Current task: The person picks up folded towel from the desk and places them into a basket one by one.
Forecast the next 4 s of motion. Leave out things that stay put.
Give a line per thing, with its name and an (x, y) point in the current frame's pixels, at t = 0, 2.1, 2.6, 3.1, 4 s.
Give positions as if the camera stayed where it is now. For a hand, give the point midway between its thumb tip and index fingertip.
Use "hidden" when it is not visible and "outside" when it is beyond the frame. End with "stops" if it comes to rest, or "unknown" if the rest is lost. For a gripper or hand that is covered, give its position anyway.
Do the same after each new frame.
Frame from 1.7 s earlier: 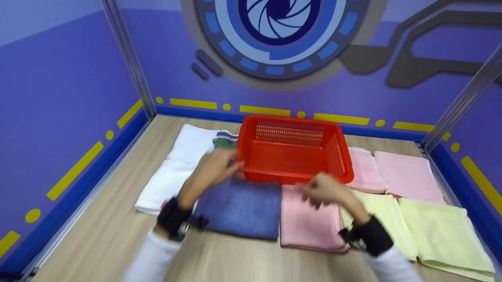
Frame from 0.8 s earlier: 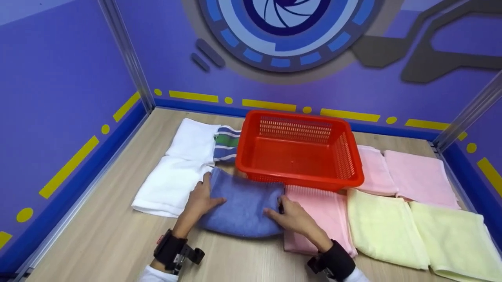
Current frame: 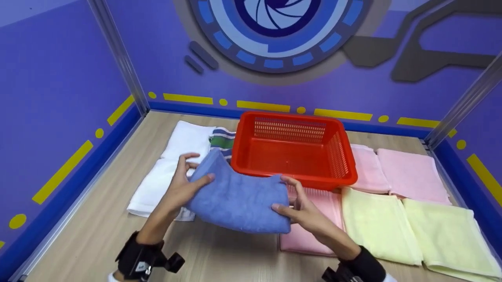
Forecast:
folded blue towel: (238, 200) (289, 149) (281, 147) stops
folded pink towel: (315, 216) (315, 216) (315, 216) (315, 216) (305, 220)
left hand: (211, 167) (263, 143) unknown
right hand: (279, 194) (306, 149) (316, 146) (339, 168) (316, 219)

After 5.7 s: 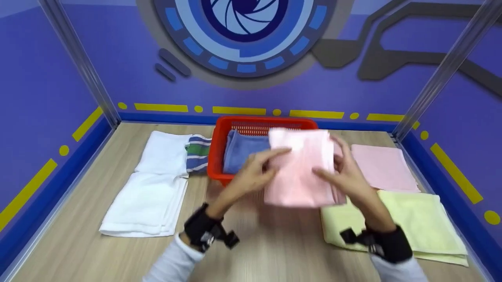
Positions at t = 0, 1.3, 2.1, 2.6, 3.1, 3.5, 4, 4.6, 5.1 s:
folded pink towel: (302, 168) (289, 155) stops
folded yellow towel: (347, 219) (347, 219) (347, 219) (347, 219) (347, 219) (349, 222) (344, 231) (287, 230) (287, 227)
right hand: (322, 153) (306, 146) (331, 153) (323, 157) (349, 205) (337, 210) (332, 219) (282, 223) (312, 220)

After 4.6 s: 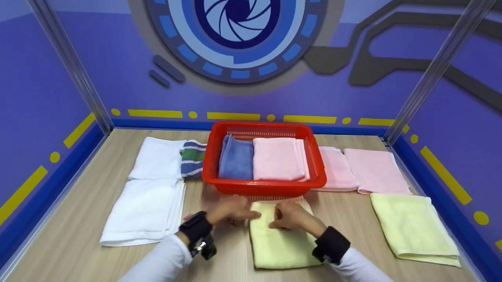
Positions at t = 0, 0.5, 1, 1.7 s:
folded yellow towel: (282, 234) (284, 232) (264, 224) (262, 228)
left hand: (253, 219) (257, 220) (244, 213) (247, 213)
right hand: (277, 228) (307, 225) (298, 225) (279, 217)

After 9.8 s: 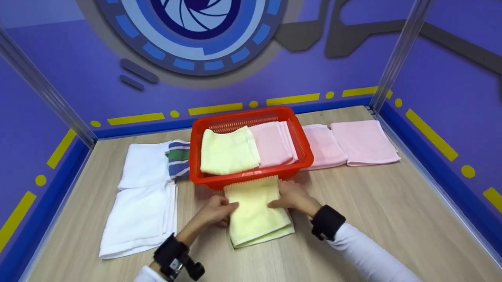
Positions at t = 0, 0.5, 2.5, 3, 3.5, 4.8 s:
folded yellow towel: (258, 211) (266, 217) (264, 143) stops
folded pink towel: (324, 146) (324, 146) hidden (319, 170) (322, 171) (320, 204)
left hand: (236, 210) (243, 206) (161, 188) stops

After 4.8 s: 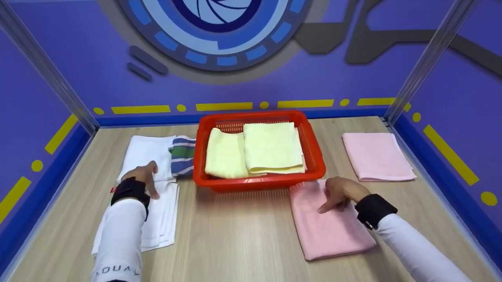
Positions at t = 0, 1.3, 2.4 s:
folded pink towel: (329, 219) (297, 222) (267, 227)
left hand: (160, 189) (167, 186) (248, 214)
right hand: (327, 210) (323, 221) (285, 210)

